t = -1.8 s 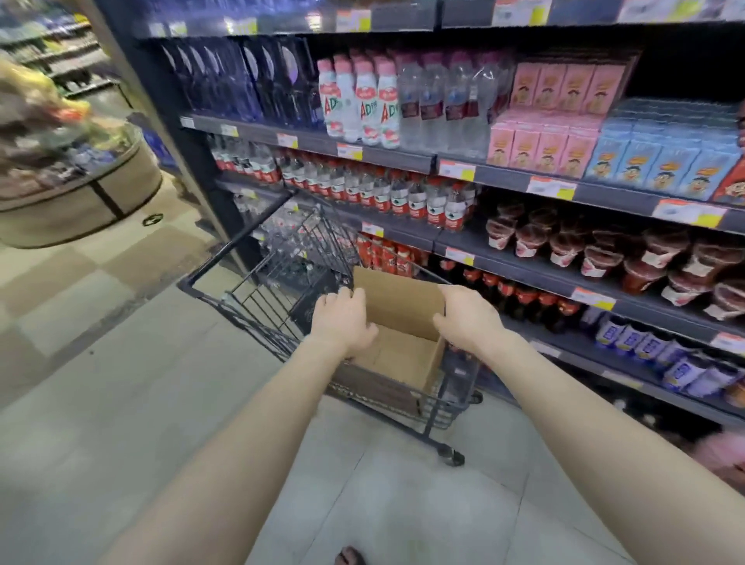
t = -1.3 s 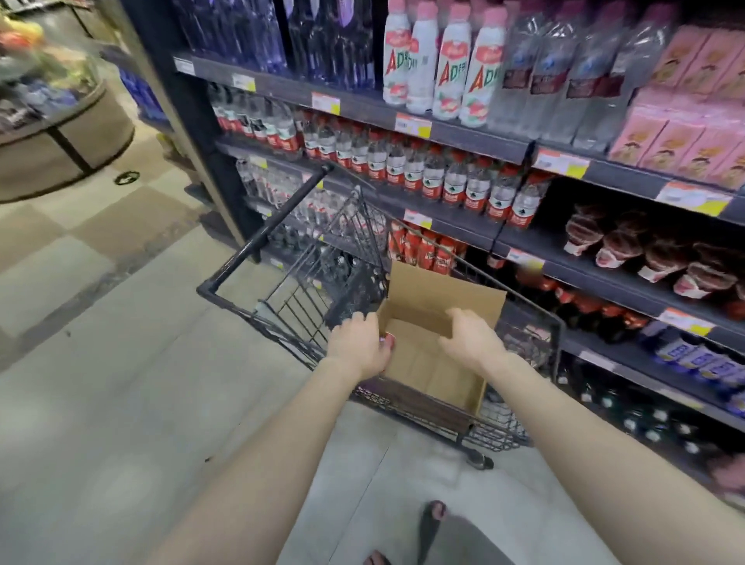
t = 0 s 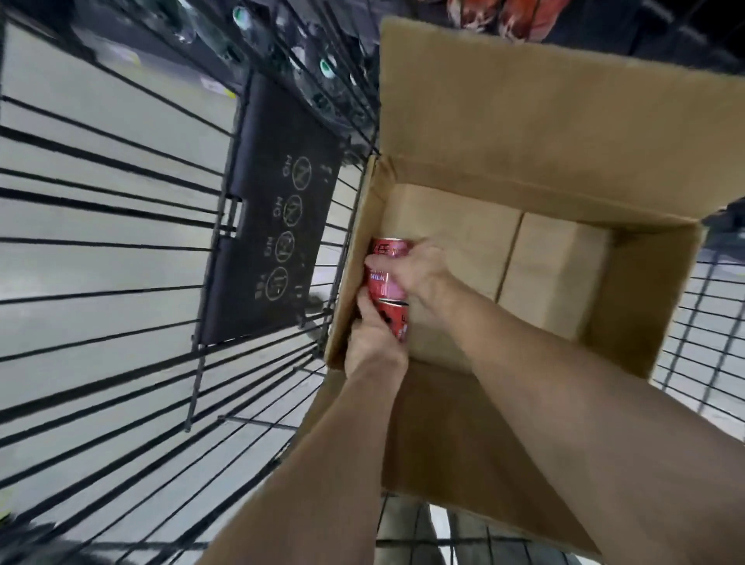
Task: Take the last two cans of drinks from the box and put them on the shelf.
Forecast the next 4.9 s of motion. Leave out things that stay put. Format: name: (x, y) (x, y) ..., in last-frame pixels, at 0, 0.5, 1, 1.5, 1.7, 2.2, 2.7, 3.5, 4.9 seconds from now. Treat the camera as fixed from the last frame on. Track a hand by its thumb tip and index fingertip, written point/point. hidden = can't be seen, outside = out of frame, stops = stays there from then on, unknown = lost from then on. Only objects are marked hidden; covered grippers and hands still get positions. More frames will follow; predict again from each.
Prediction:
red milk can with cartoon face: (391, 319) (397, 296) hidden hidden hidden hidden hidden hidden hidden
red milk can with cartoon face: (388, 268) (464, 236) hidden hidden hidden hidden hidden hidden hidden
left hand: (411, 342)/(360, 303) (425, 323)/(387, 297) unknown
right hand: (360, 262)/(386, 264) (445, 233)/(466, 208) unknown

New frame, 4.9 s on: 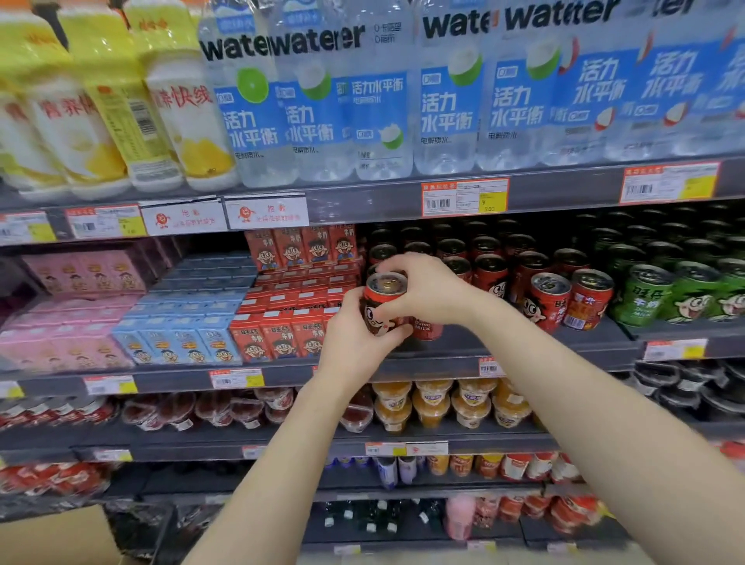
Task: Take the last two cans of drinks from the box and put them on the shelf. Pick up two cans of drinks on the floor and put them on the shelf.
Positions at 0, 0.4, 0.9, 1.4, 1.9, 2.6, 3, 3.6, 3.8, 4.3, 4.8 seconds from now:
red milk can with cartoon face: (427, 327) (427, 327) (427, 327) (423, 310) (421, 298) stops
left hand: (409, 325)/(374, 289) (370, 325)/(348, 288) (368, 325)/(356, 296) (394, 346)/(387, 322) (519, 396)/(512, 365) outside outside/(742, 525) outside/(678, 549) outside outside outside
right hand: (374, 315)/(375, 274) (375, 318)/(377, 272) (377, 321)/(380, 275) (407, 302)/(418, 272) (557, 395)/(559, 363) outside outside outside outside outside outside

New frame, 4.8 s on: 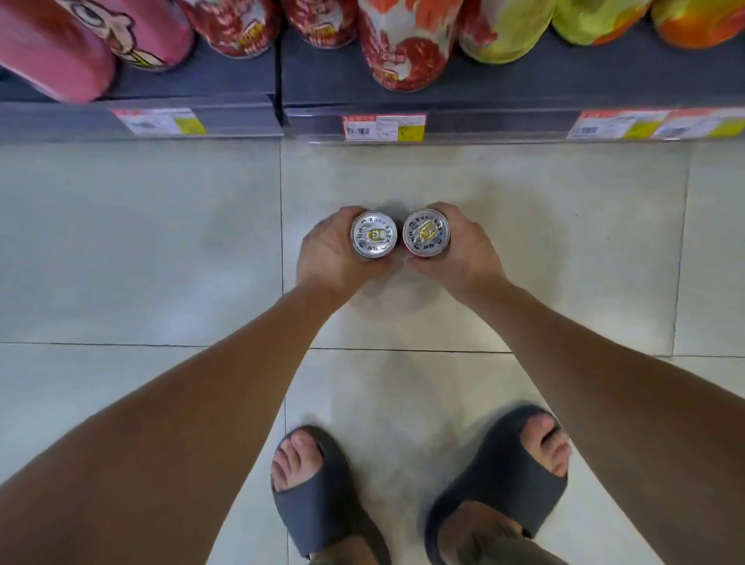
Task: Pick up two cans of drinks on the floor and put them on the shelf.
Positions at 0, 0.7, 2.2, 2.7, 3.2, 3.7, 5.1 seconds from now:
red milk can with cartoon face: (374, 234) (82, 103) hidden hidden hidden hidden hidden

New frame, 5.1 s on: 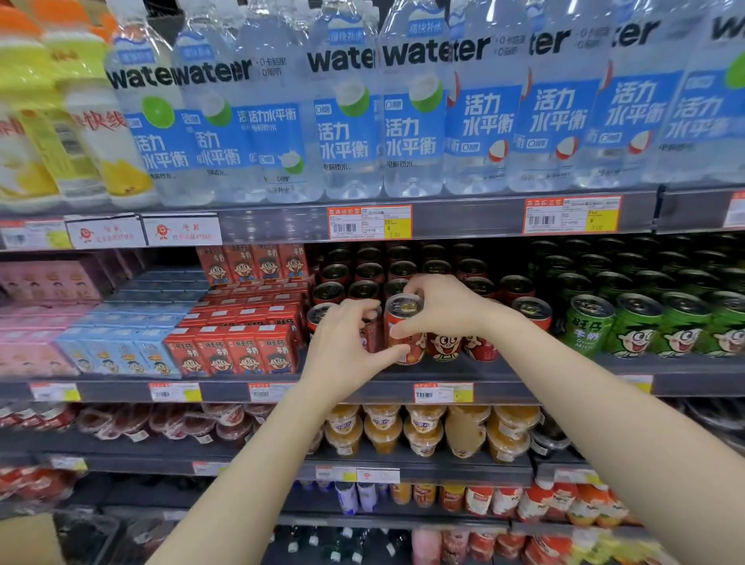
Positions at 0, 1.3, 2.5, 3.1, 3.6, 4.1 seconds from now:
red milk can with cartoon face: (321, 319) (321, 319) (328, 334) (328, 336) (332, 351) (332, 351)
red milk can with cartoon face: (445, 343) (445, 343) (445, 343) (445, 343) (445, 343) (424, 335)
left hand: (406, 348)/(379, 306) (369, 325)/(375, 309) (332, 323)/(332, 311) (346, 325)/(337, 303) (383, 324)/(378, 310) (397, 318)/(396, 291)
right hand: (389, 333)/(401, 310) (386, 327)/(411, 291) (351, 322)/(371, 293) (389, 325)/(402, 291) (389, 324)/(408, 295) (436, 328)/(456, 306)

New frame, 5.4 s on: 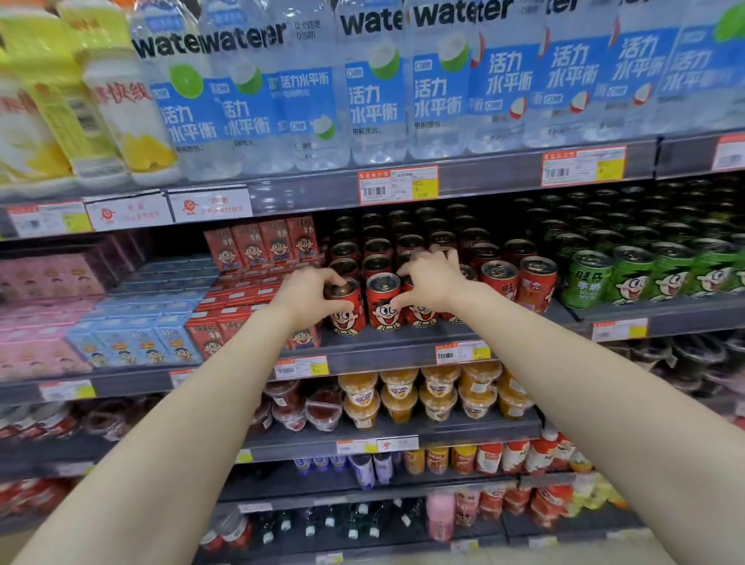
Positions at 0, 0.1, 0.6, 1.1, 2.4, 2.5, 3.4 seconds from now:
red milk can with cartoon face: (345, 308) (343, 308) (342, 307) (347, 324) (347, 324) (347, 324) hidden
red milk can with cartoon face: (462, 283) (462, 283) (462, 283) (462, 283) (456, 297) stops
left hand: (355, 307)/(343, 286) (353, 305)/(341, 284) (355, 305)/(342, 281) (386, 299)/(379, 281) (390, 300)/(384, 273) (388, 298)/(382, 271) (384, 308)/(374, 279)
right hand: (388, 305)/(398, 276) (386, 305)/(395, 277) (384, 304)/(395, 271) (406, 296)/(428, 278) (453, 289)/(457, 266) (456, 290)/(457, 263) (481, 296)/(488, 271)

